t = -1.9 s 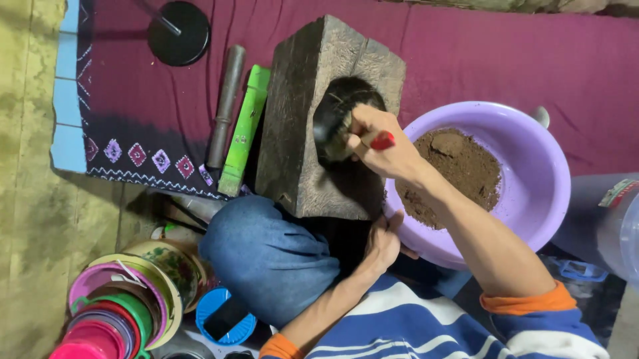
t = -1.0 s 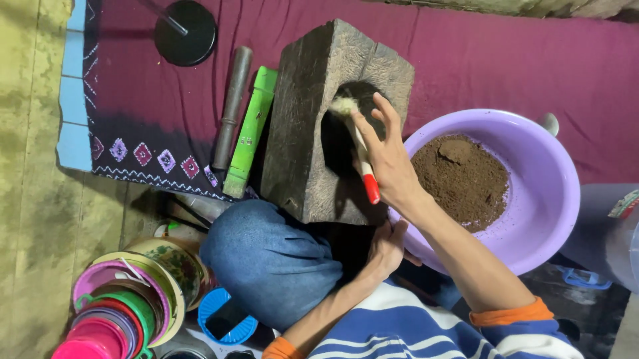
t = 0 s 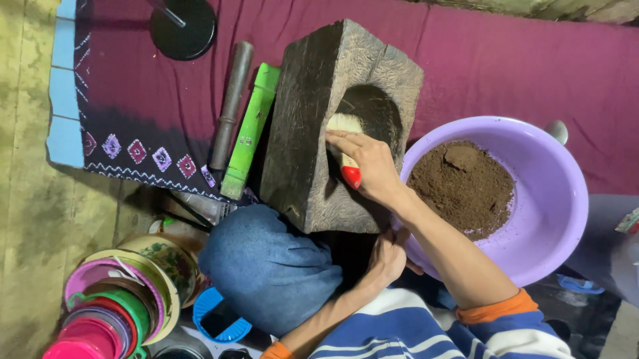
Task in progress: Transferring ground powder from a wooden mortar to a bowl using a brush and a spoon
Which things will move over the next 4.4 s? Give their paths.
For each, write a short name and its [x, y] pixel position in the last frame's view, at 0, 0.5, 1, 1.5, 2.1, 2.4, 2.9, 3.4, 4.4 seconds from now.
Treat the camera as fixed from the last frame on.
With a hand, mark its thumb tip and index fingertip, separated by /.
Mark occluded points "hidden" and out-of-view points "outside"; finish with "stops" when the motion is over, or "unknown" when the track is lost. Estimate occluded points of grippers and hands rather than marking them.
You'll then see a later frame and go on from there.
paintbrush with red-tipped handle: [346, 148] [349, 145] [356, 134] [430, 188] [420, 173] [402, 160] [504, 185] [478, 131] [468, 250]
left hand: [412, 227]/[412, 243] [414, 228]/[413, 243] [416, 226]/[411, 238] [409, 224]/[409, 244] [410, 230]/[403, 237] [410, 225]/[408, 248] [412, 227]/[407, 248] [425, 236]/[414, 250] [431, 260]/[416, 241]
right hand: [333, 158]/[324, 143] [332, 151]/[326, 142] [344, 149]/[329, 130] [430, 198]/[399, 207] [419, 184]/[392, 189] [407, 168]/[377, 164] [491, 191]/[481, 171] [471, 137]/[473, 122] [462, 261]/[447, 254]

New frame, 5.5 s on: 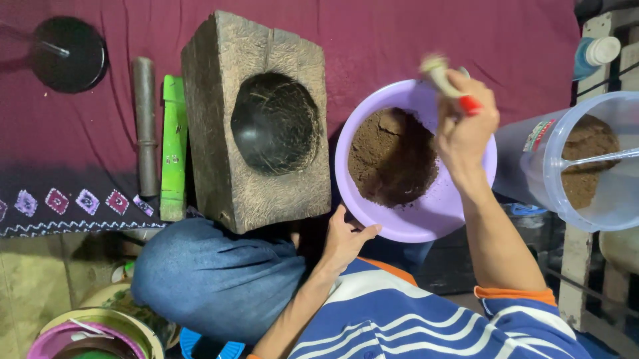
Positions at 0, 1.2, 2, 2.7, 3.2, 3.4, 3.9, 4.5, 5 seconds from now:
paintbrush with red-tipped handle: [449, 85] [477, 75] [446, 156] [437, 52] [432, 62] stops
purple plastic bowl: [415, 162] [414, 162] [414, 162] [414, 162] [412, 164] [411, 174] [408, 189] [411, 213] [408, 211]
left hand: [378, 229]/[352, 201] [376, 187]/[385, 185] [413, 129]/[413, 112] [369, 174]/[365, 184] [359, 157]/[334, 129] [366, 154]/[349, 129] [366, 154]/[353, 129] [339, 176]/[343, 165] [343, 186]/[344, 174]
right hand: [446, 92]/[447, 76] [476, 64]/[475, 67] [442, 160]/[456, 162] [430, 62]/[444, 77] [463, 118]/[472, 119] [467, 164]/[485, 153] [465, 204]/[468, 205] [479, 229]/[476, 238] [471, 223]/[471, 231]

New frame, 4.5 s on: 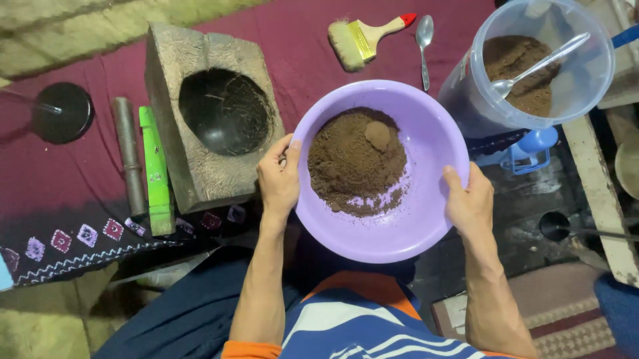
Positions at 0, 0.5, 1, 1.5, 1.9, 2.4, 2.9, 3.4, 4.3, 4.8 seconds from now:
purple plastic bowl: [379, 171] [377, 171] [380, 174] [391, 181] [392, 184] [398, 170] [409, 175] [417, 176] [409, 169] [412, 168]
left hand: [294, 143]/[297, 135] [298, 150]/[299, 142] [298, 149]/[303, 141] [309, 155]/[314, 148] [314, 154]/[319, 148] [325, 140]/[330, 135] [327, 146]/[331, 139] [324, 151]/[329, 143] [325, 145]/[330, 137] [329, 142]/[335, 135]
right hand: [449, 169]/[451, 180] [443, 169]/[448, 177] [450, 175]/[454, 188] [463, 187]/[466, 200] [464, 190]/[468, 202] [465, 180]/[468, 191] [481, 190]/[483, 201] [489, 197]/[493, 210] [481, 186]/[484, 200] [481, 185]/[485, 198]

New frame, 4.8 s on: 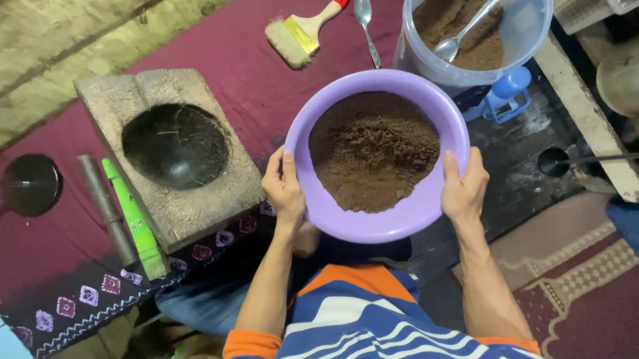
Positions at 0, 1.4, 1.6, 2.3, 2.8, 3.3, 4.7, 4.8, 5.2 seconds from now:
purple plastic bowl: [377, 156] [355, 150] [353, 161] [334, 112] [333, 123] stops
short metal spoon: [366, 32] [366, 32] [366, 32] [366, 32] [366, 32] [367, 25] [378, 113] [376, 120] [370, 121]
left hand: [286, 152]/[291, 143] [278, 156]/[284, 152] [277, 170]/[287, 172] [296, 144]/[253, 129] [301, 163]/[279, 145] [291, 152]/[273, 131] [350, 201]/[326, 192] stops
right hand: [450, 154]/[458, 166] [407, 156]/[420, 153] [402, 163]/[413, 160] [413, 117]/[396, 134] [355, 39]/[351, 45] [373, 42]/[374, 34] [391, 118]/[388, 115] [390, 126]/[384, 119] [386, 123]/[382, 124]

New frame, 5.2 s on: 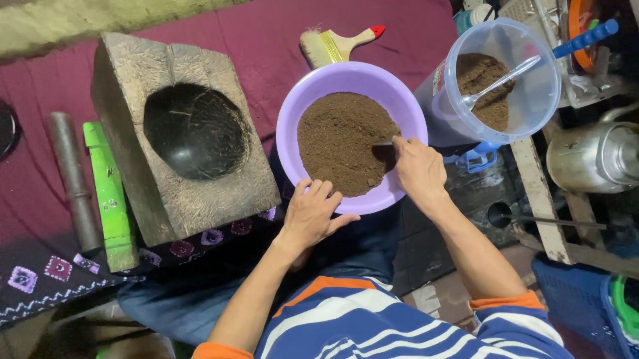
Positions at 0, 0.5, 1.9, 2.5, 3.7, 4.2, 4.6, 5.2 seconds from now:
short metal spoon: [388, 144] [393, 129] [369, 152] [357, 170] [389, 148] [382, 136] [363, 119] [364, 115]
clump of brown powder: hidden hidden [351, 171] [346, 172] hidden [358, 143] [345, 125] [349, 129]
left hand: [358, 217]/[332, 205] [360, 217]/[332, 205] [360, 215]/[337, 202] [361, 215]/[334, 203] [351, 183]/[344, 159] [369, 153]/[356, 127] [362, 135]/[342, 112] [352, 120]/[352, 116]
right hand: [403, 149]/[397, 149] [409, 136]/[407, 129] [391, 162]/[385, 159] [382, 179]/[362, 163] [397, 149]/[396, 133] [365, 147]/[375, 129] [359, 123]/[362, 116] [358, 114]/[362, 110]

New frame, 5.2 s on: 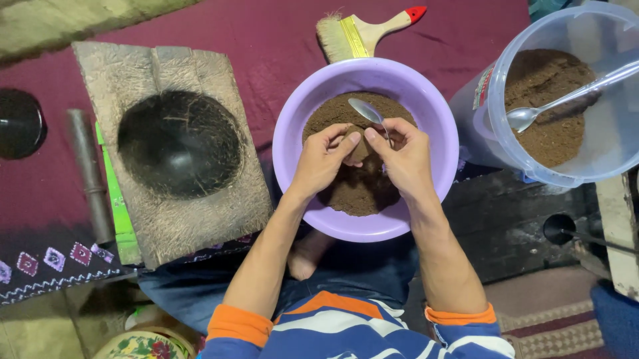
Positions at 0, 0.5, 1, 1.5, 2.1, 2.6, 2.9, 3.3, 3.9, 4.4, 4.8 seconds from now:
short metal spoon: [381, 124] [378, 130] [375, 128] [380, 125] [379, 127] [376, 130] [374, 132] [374, 133] [372, 135] [382, 134] [380, 149]
left hand: [359, 136]/[362, 129] [359, 136]/[357, 124] [360, 138]/[354, 124] [352, 130]/[348, 120] [347, 134]/[344, 126] [352, 142]/[346, 132] [351, 144]/[347, 135] [349, 149]/[351, 138] [350, 151]/[353, 141] [336, 154]/[333, 133] [347, 158]/[334, 162]
right hand: [366, 130]/[373, 123] [360, 142]/[371, 129] [356, 144]/[367, 130] [361, 137]/[372, 123] [363, 138]/[371, 128] [365, 144]/[373, 132] [365, 146]/[369, 134] [364, 146]/[367, 135] [365, 147]/[368, 136] [374, 144]/[379, 132] [373, 158]/[380, 149]

